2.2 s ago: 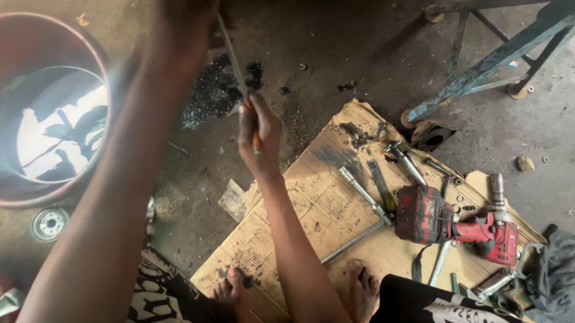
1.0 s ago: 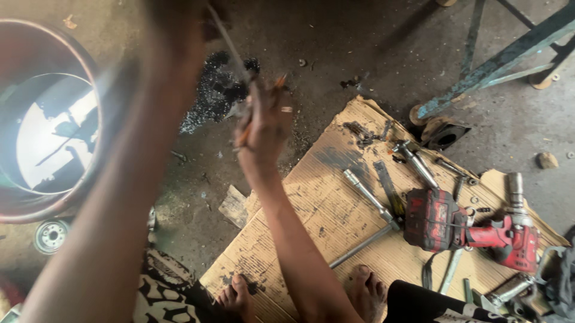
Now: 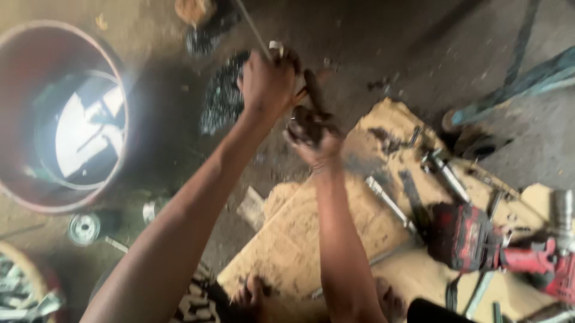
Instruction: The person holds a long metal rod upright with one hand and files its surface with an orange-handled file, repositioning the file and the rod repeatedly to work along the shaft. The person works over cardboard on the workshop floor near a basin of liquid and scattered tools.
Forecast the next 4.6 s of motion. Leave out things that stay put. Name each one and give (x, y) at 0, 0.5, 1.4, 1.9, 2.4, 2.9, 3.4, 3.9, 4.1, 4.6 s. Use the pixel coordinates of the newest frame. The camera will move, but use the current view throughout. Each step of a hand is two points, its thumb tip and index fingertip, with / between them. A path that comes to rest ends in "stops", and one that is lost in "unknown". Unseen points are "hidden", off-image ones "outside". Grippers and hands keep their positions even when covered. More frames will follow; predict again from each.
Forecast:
long T-handle socket wrench with orange handle: (265, 52) (244, 44) (262, 42) (267, 43) (268, 42) (262, 37) (248, 41) (256, 34) (253, 34) (260, 41)
left hand: (282, 64)/(295, 66) (267, 65)/(258, 62) (286, 65)/(291, 75) (289, 59)/(301, 71) (291, 55)/(305, 69) (290, 57)/(306, 62) (273, 52)/(294, 53) (281, 45)/(302, 48) (277, 46)/(297, 47) outside
right hand: (316, 115)/(305, 114) (280, 136)/(267, 123) (289, 116)/(277, 124) (298, 114)/(292, 118) (288, 125)/(285, 124) (304, 108)/(283, 121) (280, 113)/(271, 135) (293, 102)/(275, 102) (292, 92)/(289, 79) (287, 73)/(279, 101)

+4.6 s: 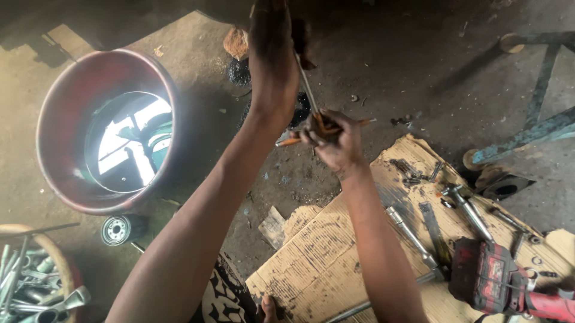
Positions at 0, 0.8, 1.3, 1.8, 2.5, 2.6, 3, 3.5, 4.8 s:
long T-handle socket wrench with orange handle: (303, 76) (301, 76) (309, 83) (309, 109) (235, 166) (217, 159) (216, 144) (225, 167) (232, 129)
left hand: (275, 7)/(286, 4) (276, 6)/(284, 30) (289, 10)/(299, 29) (323, 53)/(322, 71) (177, 106)/(186, 125) (202, 115)/(206, 135) (233, 172)/(249, 177) (170, 123)/(198, 121) (258, 155)/(262, 136)
right hand: (323, 104)/(313, 128) (327, 112)/(316, 114) (314, 121)/(316, 105) (313, 139)/(311, 127) (256, 200)/(254, 179) (242, 210)/(235, 195) (239, 263)/(230, 258) (262, 225)/(259, 204) (278, 218)/(278, 202)

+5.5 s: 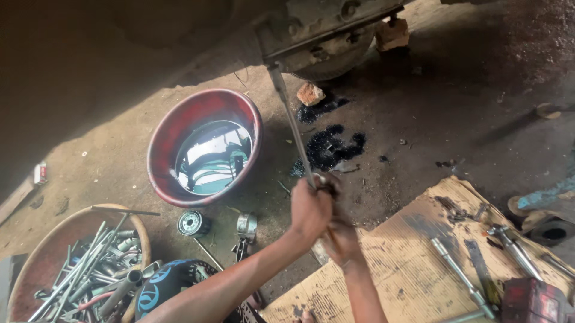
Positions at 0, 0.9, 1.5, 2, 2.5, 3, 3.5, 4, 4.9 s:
long T-handle socket wrench with orange handle: (301, 151) (300, 144) (295, 140) (296, 138) (300, 137) (299, 134) (297, 137) (293, 140) (294, 136)
left hand: (319, 192)/(338, 189) (325, 188)/(340, 184) (320, 176)/(334, 174) (322, 176)/(336, 170) (322, 171)/(338, 166) (320, 166)/(337, 155) (320, 167)/(336, 157) (318, 163)/(332, 158) (316, 156)/(331, 147)
right hand: (320, 224)/(314, 207) (325, 251)/(312, 239) (309, 242)/(296, 231) (323, 231)/(318, 234) (321, 244)/(316, 233) (337, 225)/(332, 198) (325, 223)/(308, 229) (320, 226)/(301, 229) (327, 216)/(301, 235)

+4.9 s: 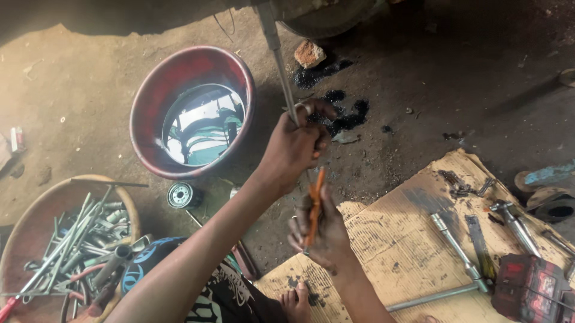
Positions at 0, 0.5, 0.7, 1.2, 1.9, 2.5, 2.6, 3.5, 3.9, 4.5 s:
long T-handle socket wrench with orange handle: (290, 103) (293, 102) (289, 100) (290, 99) (330, 106) (331, 99) (340, 97) (332, 109) (328, 100) (329, 106)
left hand: (316, 127)/(332, 117) (315, 125)/(331, 113) (314, 124)/(328, 107) (315, 113)/(324, 94) (315, 54)/(323, 31) (352, 89)/(346, 97) (366, 131)/(361, 127) (337, 151)/(349, 156) (350, 148)/(360, 147) (361, 139)/(365, 145)
right hand: (325, 192)/(297, 212) (310, 199)/(310, 180) (323, 191)/(297, 182) (325, 175)/(308, 176) (335, 181)/(323, 176) (334, 170)/(329, 164) (345, 163)/(342, 156) (336, 190)/(329, 176) (325, 212)/(318, 214) (337, 181)/(335, 169)

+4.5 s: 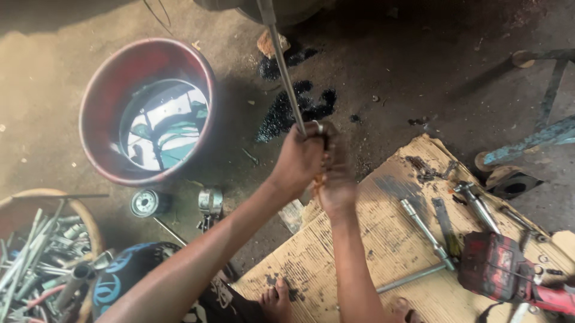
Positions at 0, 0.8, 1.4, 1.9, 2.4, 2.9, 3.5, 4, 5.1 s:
long T-handle socket wrench with orange handle: (293, 99) (286, 90) (291, 90) (293, 85) (297, 83) (291, 77) (295, 88) (295, 88) (306, 95)
left hand: (327, 132)/(332, 138) (310, 120)/(321, 118) (317, 117)/(324, 114) (312, 113)/(325, 115) (320, 110)/(334, 108) (313, 103)/(322, 97) (263, 27)/(293, 68) (277, 22)/(302, 54) (262, 15)/(299, 35)
right hand: (308, 176)/(305, 163) (303, 186)/(295, 180) (300, 174)/(299, 174) (318, 182)/(309, 171) (330, 174)/(330, 157) (309, 182)/(312, 164) (313, 175)/(305, 171) (309, 175)/(317, 159) (330, 153)/(319, 154)

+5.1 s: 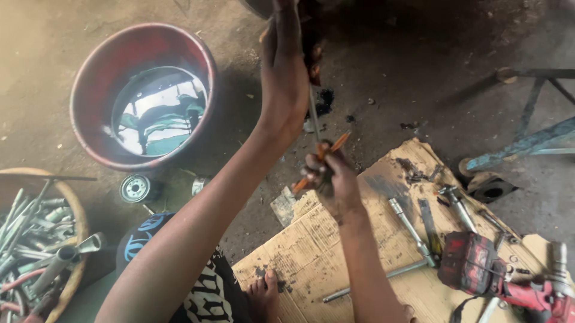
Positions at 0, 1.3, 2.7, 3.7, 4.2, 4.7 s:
long T-handle socket wrench with orange handle: (311, 90) (357, 72) (330, 84) (340, 80) (344, 77) (330, 73)
left hand: (279, 7)/(311, 30) (333, 3)/(357, 30) (341, 124)/(351, 130) (355, 114)/(362, 115) (354, 106)/(357, 110) (344, 99)/(352, 98)
right hand: (327, 148)/(316, 149) (356, 140)/(362, 128) (335, 168)/(331, 154) (325, 160)/(353, 139) (365, 159)/(355, 166) (337, 153)/(329, 154)

